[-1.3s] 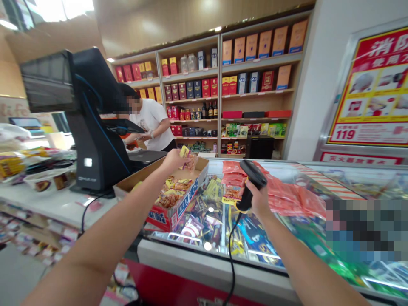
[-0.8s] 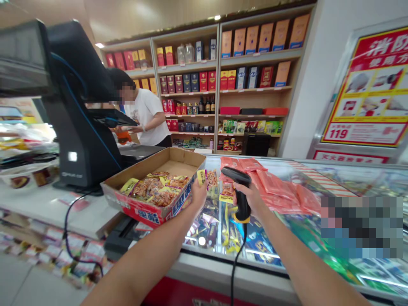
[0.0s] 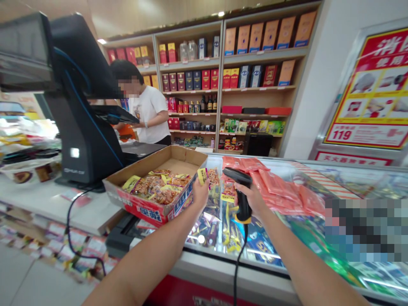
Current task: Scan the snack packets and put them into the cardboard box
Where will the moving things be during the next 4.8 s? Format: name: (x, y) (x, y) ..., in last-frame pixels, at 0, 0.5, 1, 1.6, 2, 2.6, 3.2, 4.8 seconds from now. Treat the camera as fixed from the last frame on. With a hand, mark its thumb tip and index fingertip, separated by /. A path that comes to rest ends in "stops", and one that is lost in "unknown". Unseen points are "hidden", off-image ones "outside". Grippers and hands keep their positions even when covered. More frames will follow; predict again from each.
black handheld barcode scanner: (242, 190) (250, 182) (252, 179) (251, 180) (253, 180) (238, 193) (238, 194) (264, 176)
yellow-topped snack packet: (208, 178) (214, 185) (226, 193) (226, 193) (226, 193) hidden hidden hidden
yellow-topped snack packet: hidden hidden hidden (185, 172) (218, 176) (214, 186) (214, 187) (229, 193)
left hand: (210, 179)/(208, 177) (223, 191)/(222, 181) (189, 172)/(192, 166) (181, 174)/(179, 169) (213, 171)/(211, 169) (213, 182)/(213, 180) (212, 183)/(212, 182) (204, 164)/(201, 164)
right hand: (234, 184)/(234, 189) (244, 177)/(243, 180) (247, 175)/(245, 181) (245, 176)/(245, 182) (246, 176)/(245, 182) (228, 192)/(229, 194) (229, 192)/(228, 193) (259, 172)/(256, 173)

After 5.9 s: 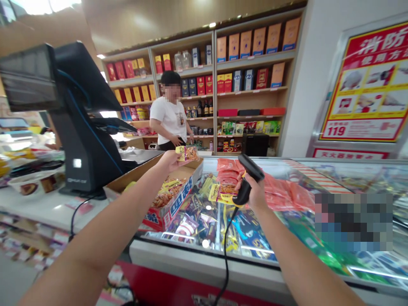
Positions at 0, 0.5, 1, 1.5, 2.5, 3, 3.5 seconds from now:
black handheld barcode scanner: (249, 177) (242, 181) (235, 188) (236, 186) (247, 178) stops
yellow-topped snack packet: (187, 155) (207, 175) (205, 177) (205, 177) (202, 202) stops
left hand: (185, 155)/(186, 150) (209, 177)/(207, 174) (207, 179)/(205, 177) (207, 180)/(205, 178) (211, 177)/(208, 175) unknown
right hand: (244, 174)/(243, 174) (238, 177)/(237, 179) (228, 183)/(228, 188) (229, 182)/(229, 186) (243, 175)/(242, 174) stops

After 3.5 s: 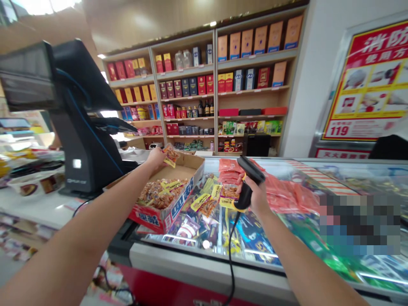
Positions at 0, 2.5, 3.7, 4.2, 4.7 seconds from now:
black handheld barcode scanner: (249, 179) (248, 181) (247, 181) (245, 181) (238, 189)
yellow-topped snack packet: (170, 156) hidden (208, 191) hidden hidden
yellow-topped snack packet: hidden hidden (175, 186) (206, 171) hidden
right hand: (244, 176)/(243, 177) (244, 177)/(241, 177) (242, 177)/(240, 178) (242, 177)/(239, 179) (230, 186)/(229, 187)

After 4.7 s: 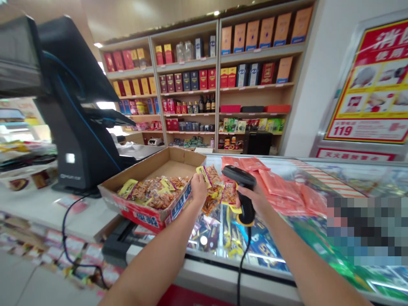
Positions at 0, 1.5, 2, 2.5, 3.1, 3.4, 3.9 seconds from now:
black handheld barcode scanner: (244, 190) (256, 180) (255, 180) (255, 179) (253, 180) (253, 181) (239, 197)
yellow-topped snack packet: hidden hidden hidden (175, 183) (208, 160) (212, 180) (198, 184)
right hand: (235, 187)/(234, 188) (252, 177)/(249, 176) (250, 176)/(248, 177) (250, 176)/(248, 178) (249, 177)/(246, 178) (249, 177)/(247, 179) (231, 196)/(229, 199)

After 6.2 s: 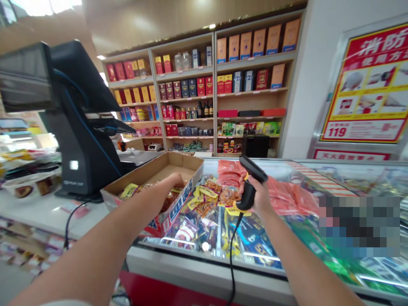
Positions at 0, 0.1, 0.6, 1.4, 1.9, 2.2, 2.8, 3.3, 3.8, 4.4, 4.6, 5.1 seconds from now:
black handheld barcode scanner: (251, 179) (251, 180) (249, 181) (247, 182) (238, 191) (237, 192) (240, 187) (243, 185) (243, 184) (243, 184) (243, 184) (236, 192)
yellow-topped snack packet: hidden hidden (178, 188) (211, 176) (209, 181) (210, 181) (211, 183) (211, 188) (211, 188) (211, 188) hidden hidden
yellow-topped snack packet: hidden hidden hidden hidden hidden hidden hidden (155, 189) (166, 179) (180, 167) (204, 172) (211, 186)
left hand: (189, 180)/(184, 177) (189, 182)/(183, 177) (194, 177)/(187, 176) (205, 176)/(203, 177) (204, 180)/(201, 181) (206, 181)/(203, 183) (207, 182)/(204, 180) (209, 181)/(205, 173) unknown
right hand: (247, 176)/(244, 177) (247, 176)/(244, 177) (244, 177)/(242, 178) (242, 178)/(240, 180) (230, 187)/(229, 191) (230, 187)/(229, 195) (235, 183)/(233, 185) (239, 180)/(237, 182) (238, 180)/(236, 182) (238, 180)/(236, 183) (238, 179)/(236, 182) (229, 189)/(229, 192)

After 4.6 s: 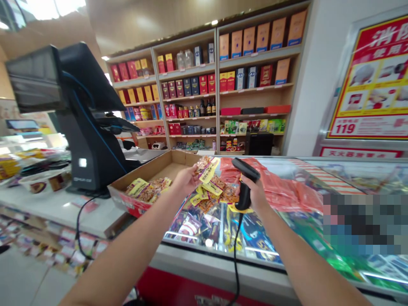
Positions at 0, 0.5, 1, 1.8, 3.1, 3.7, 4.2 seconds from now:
black handheld barcode scanner: (245, 180) (238, 188) (235, 193) (252, 178) (255, 176) (253, 177) (242, 184)
yellow-topped snack packet: (206, 168) (213, 182) (213, 185) (218, 183) (219, 189) (219, 189) hidden
yellow-topped snack packet: hidden hidden hidden hidden (169, 189) (213, 171) (218, 178)
left hand: (199, 164)/(198, 167) (212, 180)/(207, 177) (211, 181)/(209, 178) (220, 180)/(212, 175) (167, 191)/(172, 190) (206, 162)/(202, 166) (216, 179)/(207, 171)
right hand: (240, 176)/(238, 178) (231, 185)/(230, 188) (227, 190)/(229, 197) (247, 173)/(246, 174) (251, 172)/(249, 173) (248, 172)/(247, 174) (236, 180)/(236, 183)

